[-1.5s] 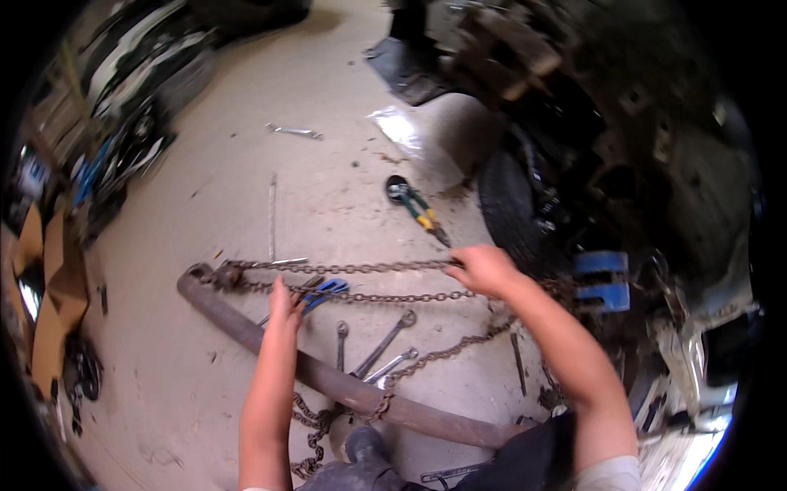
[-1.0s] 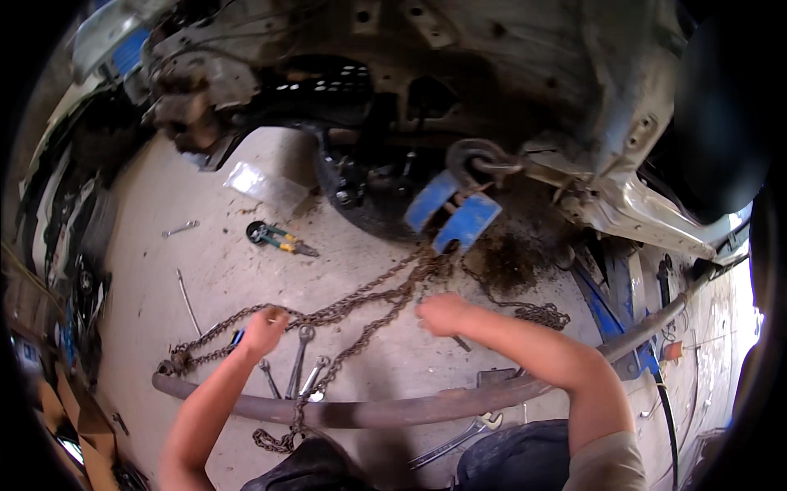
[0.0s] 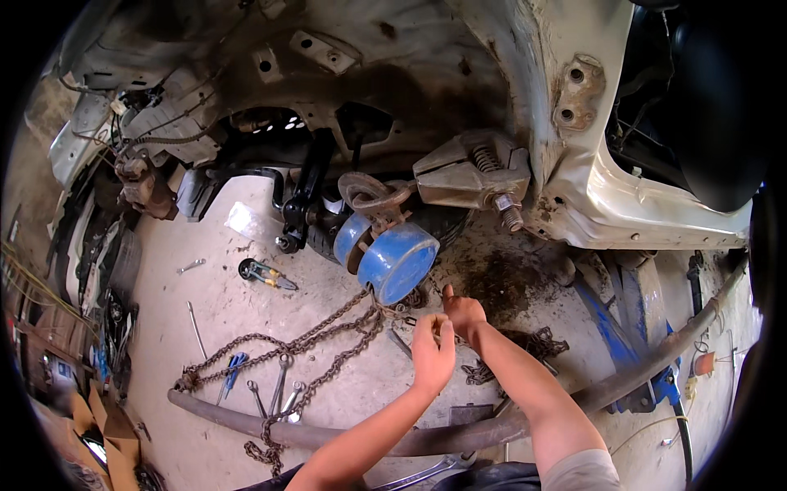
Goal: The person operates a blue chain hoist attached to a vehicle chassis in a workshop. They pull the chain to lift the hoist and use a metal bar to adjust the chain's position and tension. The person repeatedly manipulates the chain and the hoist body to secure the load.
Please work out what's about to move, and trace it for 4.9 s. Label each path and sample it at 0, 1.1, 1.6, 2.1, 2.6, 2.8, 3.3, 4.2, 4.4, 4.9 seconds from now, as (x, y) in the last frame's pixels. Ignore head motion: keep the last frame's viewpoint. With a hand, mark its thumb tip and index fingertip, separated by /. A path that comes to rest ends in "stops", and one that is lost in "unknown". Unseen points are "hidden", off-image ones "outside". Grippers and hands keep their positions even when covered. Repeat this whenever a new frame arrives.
thin hand chain loop: (486, 347) (458, 353) (480, 350) (465, 333) (459, 339) (443, 332) (474, 353) (467, 352) (478, 363) (443, 337)
left hand: (444, 324)/(437, 314) (392, 338)/(384, 327) (468, 305)/(467, 314) (485, 360)/(478, 350) (445, 296)/(443, 302) (406, 315)/(401, 321) (437, 269)/(432, 274) (445, 290)/(437, 288) (447, 280)/(449, 283) (481, 391)/(472, 386)
right hand: (453, 307)/(451, 284) (473, 338)/(473, 314) (507, 365)/(503, 360) (474, 313)/(479, 311) (462, 331)/(469, 334) (483, 345)/(489, 347) (511, 406)/(516, 404) (492, 361)/(492, 357) (509, 376)/(510, 374) (466, 328)/(469, 325)

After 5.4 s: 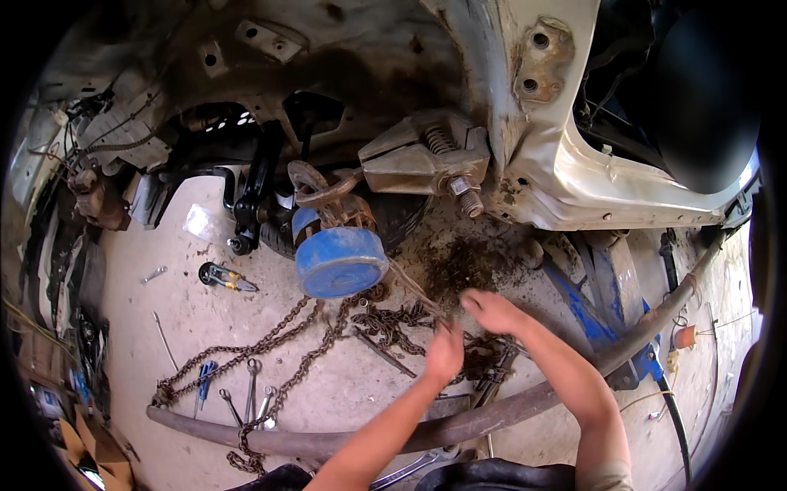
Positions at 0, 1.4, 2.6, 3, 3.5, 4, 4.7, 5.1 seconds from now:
blue chain hoist: (338, 248) (345, 239) (359, 250) (349, 241) (351, 246) (356, 247) (356, 245) (345, 242)
thin hand chain loop: (412, 324) (454, 359) (453, 341) (440, 352) (438, 352) (449, 347) (424, 353) (409, 337)
left hand: (459, 329)/(455, 334) (394, 280)/(403, 279) (459, 349)/(445, 346) (423, 316)/(412, 304) (467, 399)/(459, 395) (418, 276)/(426, 284) (413, 314)/(416, 319) (453, 337)/(449, 344)
right hand: (469, 307)/(468, 305) (490, 376)/(498, 372) (427, 260)/(421, 277) (469, 357)/(476, 353) (423, 282)/(418, 297) (482, 367)/(488, 364) (448, 346)/(455, 343) (458, 316)/(455, 317)

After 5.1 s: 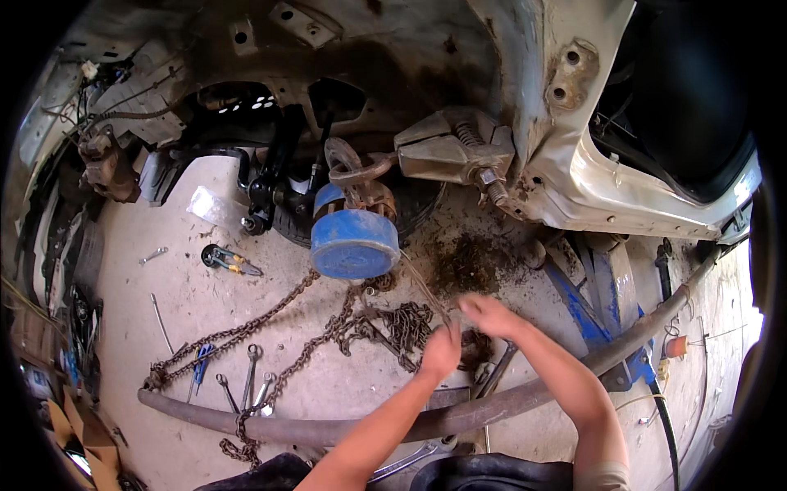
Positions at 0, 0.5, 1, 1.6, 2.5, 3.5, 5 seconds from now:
thin hand chain loop: (412, 328) (432, 347) (435, 348) (452, 355) (468, 345) (444, 348) (441, 353)
left hand: (456, 329)/(450, 337) (402, 295)/(412, 297) (467, 388)/(457, 387) (433, 283)/(432, 285) (465, 325)/(452, 325) (427, 261)/(433, 272) (399, 280)/(411, 285)
right hand: (462, 309)/(458, 310) (466, 352)/(468, 353) (431, 272)/(418, 294) (475, 346)/(479, 345) (447, 282)/(445, 290) (484, 366)/(492, 364) (469, 363)/(485, 369)

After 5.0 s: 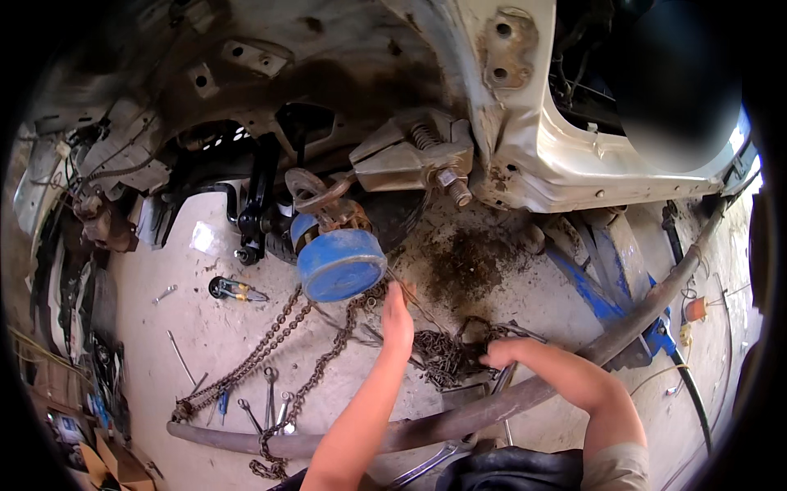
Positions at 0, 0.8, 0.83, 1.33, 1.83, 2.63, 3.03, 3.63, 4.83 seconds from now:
thin hand chain loop: (448, 354) (456, 350) (456, 350) (442, 342) (451, 345) (460, 347) (445, 348) (437, 342) (431, 353)
left hand: (393, 289)/(407, 292) (407, 281)/(415, 282) (408, 273)/(417, 274) (446, 351)/(436, 355) (418, 286)/(418, 290) (411, 277)/(419, 279) (477, 365)/(468, 361) (368, 313)/(365, 314) (411, 302)/(397, 302)
right hand: (479, 359)/(497, 363) (485, 363)/(488, 357) (493, 366)/(495, 360) (403, 275)/(407, 286) (488, 353)/(496, 348) (496, 367)/(502, 365) (404, 277)/(400, 301) (433, 301)/(443, 299) (472, 347)/(473, 347)

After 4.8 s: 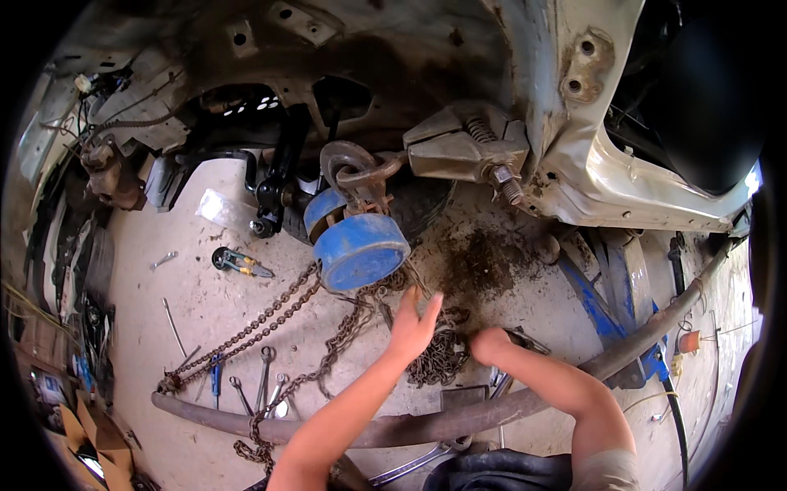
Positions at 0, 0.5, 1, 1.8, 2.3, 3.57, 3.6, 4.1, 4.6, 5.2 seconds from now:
blue chain hoist: (357, 242) (351, 240) (354, 243) (357, 237) (352, 236) (353, 240) (355, 238) (376, 239) (350, 228) (350, 229)
thin hand chain loop: (440, 350) (436, 350) (446, 350) (434, 346) (433, 348) (435, 348) (440, 347) (432, 342) (435, 343) (358, 373)
left hand: (432, 296)/(416, 293) (468, 396)/(457, 392) (424, 260)/(438, 273) (377, 315)/(382, 318) (245, 329)/(241, 333) (347, 319)/(338, 318) (347, 320)/(339, 319) (340, 318)/(347, 331) (270, 389)/(267, 390) outside
right hand: (478, 348)/(479, 348) (418, 276)/(411, 302) (458, 339)/(468, 339) (433, 299)/(437, 315) (420, 282)/(424, 273) (420, 338)/(415, 323) (419, 340)/(415, 326) (327, 369)/(331, 363) (345, 237)/(413, 239) (372, 231)/(418, 226)

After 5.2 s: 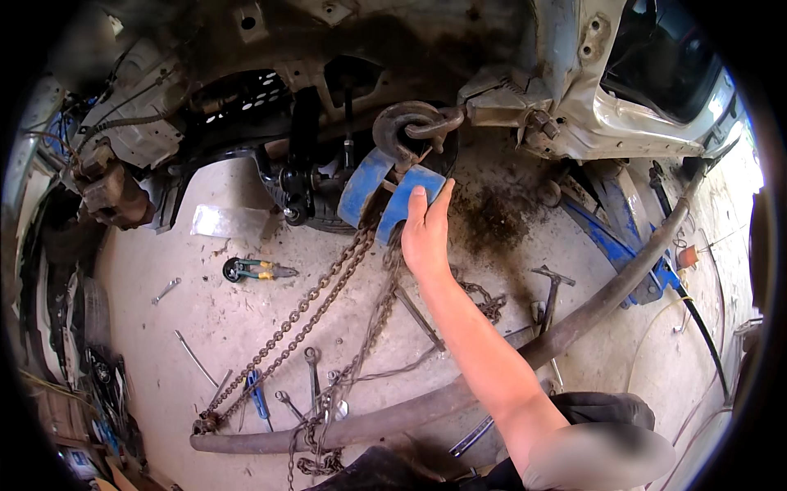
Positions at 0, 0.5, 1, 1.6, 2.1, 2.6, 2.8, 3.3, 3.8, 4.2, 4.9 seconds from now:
thin hand chain loop: (393, 356) (405, 307) (413, 299) (388, 324) (368, 329) (388, 263) (395, 267) (375, 336) (372, 346) (383, 295) (368, 374)
left hand: outside (392, 332)/(388, 315) (401, 288)/(403, 295) outside (331, 399)/(322, 385) (414, 252)/(397, 240) (425, 268)/(420, 273) outside (291, 454)/(286, 444) (430, 260)/(402, 254) (354, 439)/(359, 457)
right hand: (421, 191)/(453, 183) (417, 192)/(456, 181) (415, 199)/(450, 183) (425, 184)/(448, 178) (411, 196)/(447, 186) (406, 196)/(442, 182) (417, 195)/(451, 186) (422, 190)/(447, 185) (420, 194)/(452, 186) (417, 195)/(448, 186) (425, 189)/(452, 184)

